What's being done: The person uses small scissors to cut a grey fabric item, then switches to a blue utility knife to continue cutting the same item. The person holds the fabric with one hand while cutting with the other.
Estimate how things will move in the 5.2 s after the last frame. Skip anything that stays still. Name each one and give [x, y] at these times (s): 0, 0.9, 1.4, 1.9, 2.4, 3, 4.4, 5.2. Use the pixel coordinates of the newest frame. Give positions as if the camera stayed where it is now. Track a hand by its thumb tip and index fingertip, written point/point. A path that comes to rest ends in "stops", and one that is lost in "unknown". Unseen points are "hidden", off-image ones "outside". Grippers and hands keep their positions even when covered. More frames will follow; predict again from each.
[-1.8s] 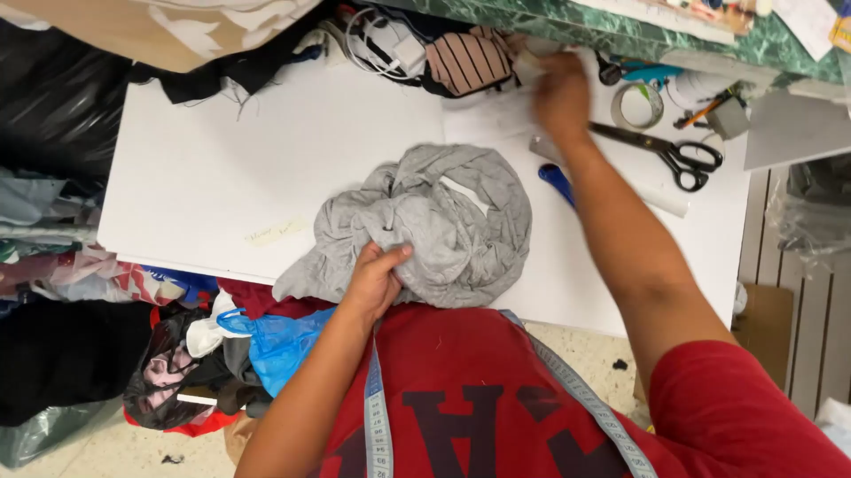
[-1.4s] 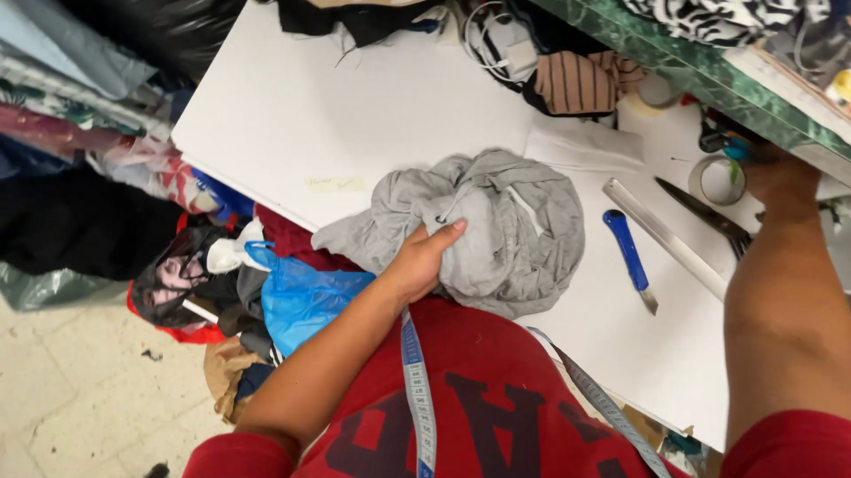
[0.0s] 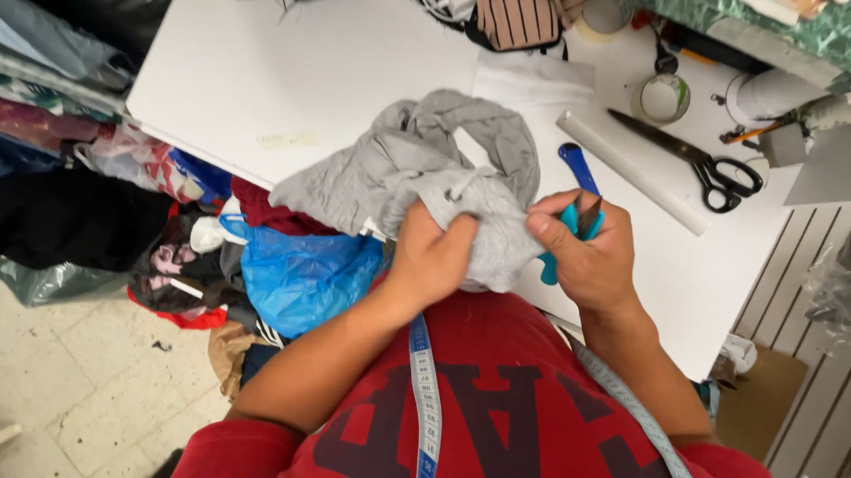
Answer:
grey fabric garment: [432, 183] [423, 188] [422, 183] [415, 172] [437, 157] [454, 158] [470, 164] [477, 158]
small teal thread scissors: [574, 228] [529, 264] [548, 225] [544, 315] [585, 262] [571, 230] [598, 259] [598, 238]
left hand: [468, 219]/[486, 218] [499, 228]/[506, 202] [505, 227]/[513, 207] [484, 210]/[480, 206] [514, 198]/[514, 198] [541, 203]/[542, 219] [563, 219]/[557, 237] [561, 227]/[561, 228]
right hand: [529, 216]/[534, 211] [501, 245]/[501, 208] [511, 226]/[521, 170] [532, 328]/[506, 300] [567, 281]/[547, 250] [599, 230]/[554, 228] [639, 253]/[571, 264] [620, 228]/[577, 245]

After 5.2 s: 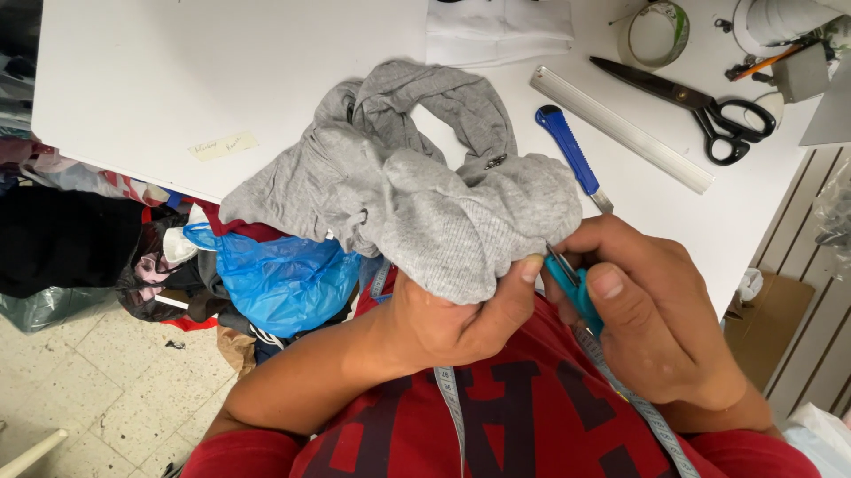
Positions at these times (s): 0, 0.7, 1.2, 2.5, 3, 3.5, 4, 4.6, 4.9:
grey fabric garment: [415, 183] [411, 184] [396, 177] [435, 200] [427, 197] [405, 189] [381, 178] [353, 203] [371, 216]
small teal thread scissors: [573, 288] [600, 304] [598, 218] [598, 329] [590, 324] [614, 310] [533, 191] [578, 369] [558, 335]
left hand: [528, 267]/[530, 262] [522, 274]/[513, 290] [511, 242]/[536, 263] [540, 285]/[550, 307] [531, 295]/[544, 300] [502, 280]/[498, 283] [475, 220]/[471, 213] [450, 249]/[466, 246] [491, 300]/[511, 308]
right hand: [602, 270]/[554, 269] [647, 293]/[574, 278] [540, 220]/[556, 207] [625, 297]/[538, 305] [615, 313]/[530, 299] [642, 293]/[572, 278] [492, 212]/[488, 178] [625, 354]/[513, 275] [584, 330]/[515, 326]

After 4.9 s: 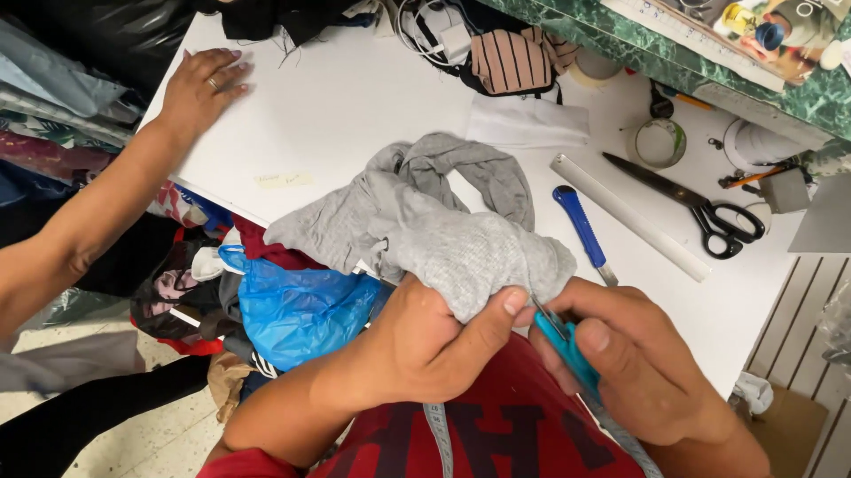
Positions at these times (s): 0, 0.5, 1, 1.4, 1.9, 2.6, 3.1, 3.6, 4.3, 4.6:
grey fabric garment: [432, 228] [436, 239] [440, 239] [438, 233] [429, 221] [423, 219] [434, 214] [433, 219] [435, 219] [425, 213]
small teal thread scissors: [564, 343] [566, 349] [566, 352] [577, 343] [586, 248] [599, 245] [571, 314] [566, 325] [603, 335] [565, 244]
left hand: [517, 296]/[528, 318] [531, 321]/[537, 310] [539, 321]/[548, 337] [536, 308]/[536, 338] [519, 263]/[507, 292] [493, 250]/[503, 243] [526, 266]/[531, 288] [542, 284]/[550, 318] [519, 284]/[531, 272] [511, 266]/[513, 272]
right hand: [585, 329]/[527, 341] [588, 350]/[548, 345] [581, 345]/[548, 344] [602, 337]/[575, 325] [534, 262]/[542, 253] [597, 261]/[562, 210] [593, 305]/[532, 300] [590, 313]/[552, 321] [610, 321]/[573, 304] [517, 260]/[525, 242]

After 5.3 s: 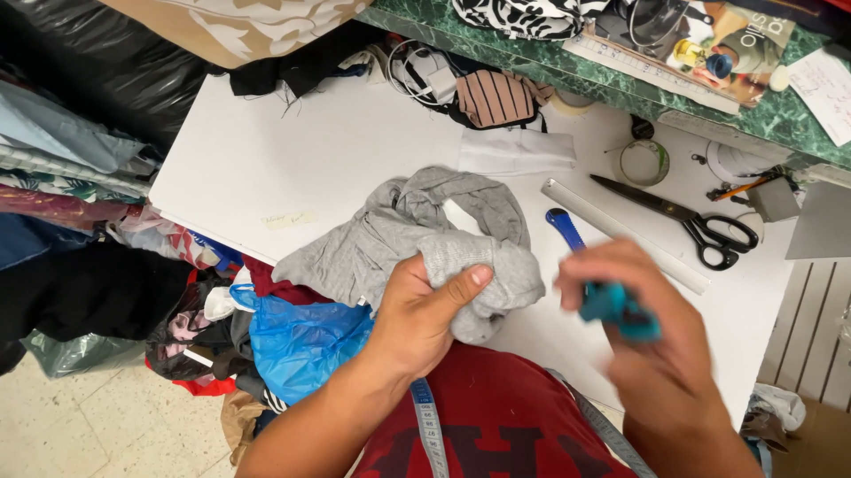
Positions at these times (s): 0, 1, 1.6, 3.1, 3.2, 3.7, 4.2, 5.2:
grey fabric garment: [425, 248] [424, 251] [425, 252] [420, 254] [422, 252] [431, 255] [438, 260] [432, 262]
small teal thread scissors: [616, 308] [556, 358] [549, 362] [566, 261] [565, 263] [549, 373] [565, 367] [566, 377]
left hand: [484, 271]/[494, 265] [519, 315]/[539, 354] [518, 320]/[532, 357] [507, 288]/[510, 295] [500, 290]/[510, 296] [498, 311]/[506, 331] [521, 330]/[532, 346] [530, 352]/[539, 359]
right hand: [578, 336]/[552, 273] [577, 344]/[520, 332] [567, 362]/[519, 325] [525, 271]/[523, 251] [526, 267]/[526, 243] [569, 362]/[504, 349] [587, 374]/[527, 358] [568, 370]/[558, 388]

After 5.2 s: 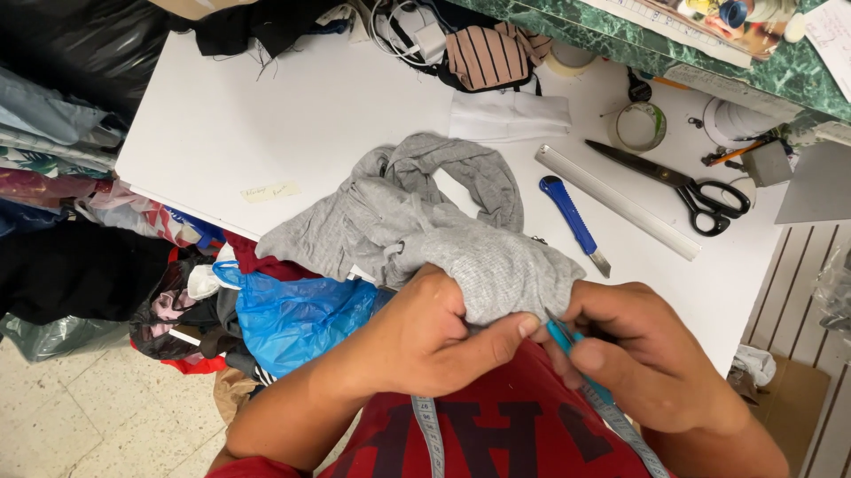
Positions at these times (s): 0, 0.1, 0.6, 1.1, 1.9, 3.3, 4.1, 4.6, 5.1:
small teal thread scissors: [569, 345] [565, 336] [575, 359] [568, 344] [567, 355] [560, 353] [564, 377] [557, 359] [576, 380]
left hand: [535, 321]/[543, 328] [532, 321]/[545, 327] [503, 299]/[477, 320] [520, 294]/[528, 311] [522, 301]/[526, 320] [526, 319]/[545, 362] [514, 323]/[531, 333] [520, 327]/[540, 346] [518, 337]/[540, 338]
right hand: [573, 338]/[559, 356] [576, 331]/[558, 353] [598, 353]/[528, 344] [588, 335]/[527, 319] [592, 351]/[525, 331] [579, 362]/[527, 340] [586, 375]/[524, 347] [560, 398]/[540, 359] [592, 393]/[533, 357]

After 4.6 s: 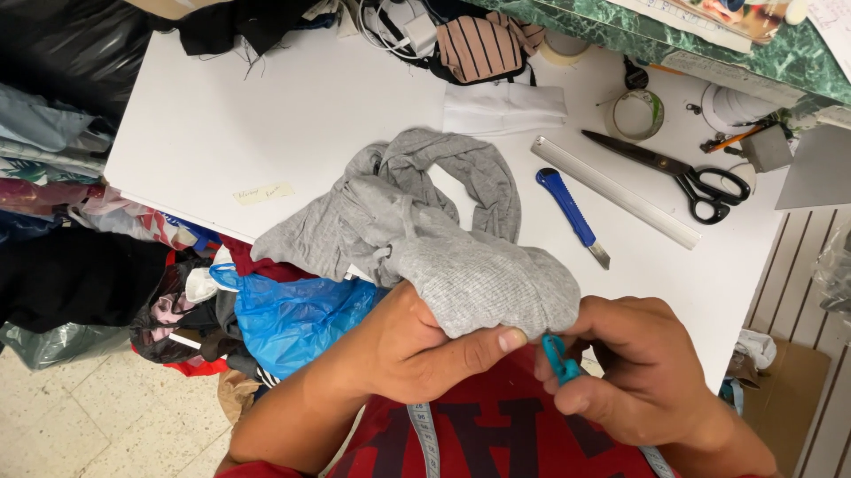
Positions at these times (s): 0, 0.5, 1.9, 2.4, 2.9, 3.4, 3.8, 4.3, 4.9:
grey fabric garment: [425, 232] [429, 235] [405, 217] [412, 223] [425, 217] [427, 216] [428, 216] [432, 216] [423, 217]
small teal thread scissors: [560, 360] [580, 383] [557, 247] [633, 310] [586, 343] [583, 336] [587, 340] [592, 346] [577, 339]
left hand: [520, 332]/[542, 349] [519, 341]/[542, 341] [505, 257]/[507, 254] [492, 273]/[505, 255] [537, 283]/[541, 312] [538, 281]/[537, 315] [541, 279]/[538, 318] [542, 278]/[543, 318] [531, 288]/[545, 317]
right hand: [563, 401]/[542, 359] [596, 398]/[535, 358] [519, 262]/[516, 230] [638, 322]/[571, 255] [615, 342]/[542, 323] [608, 337]/[536, 318] [611, 340]/[540, 322] [616, 337]/[541, 326] [598, 335]/[537, 327]

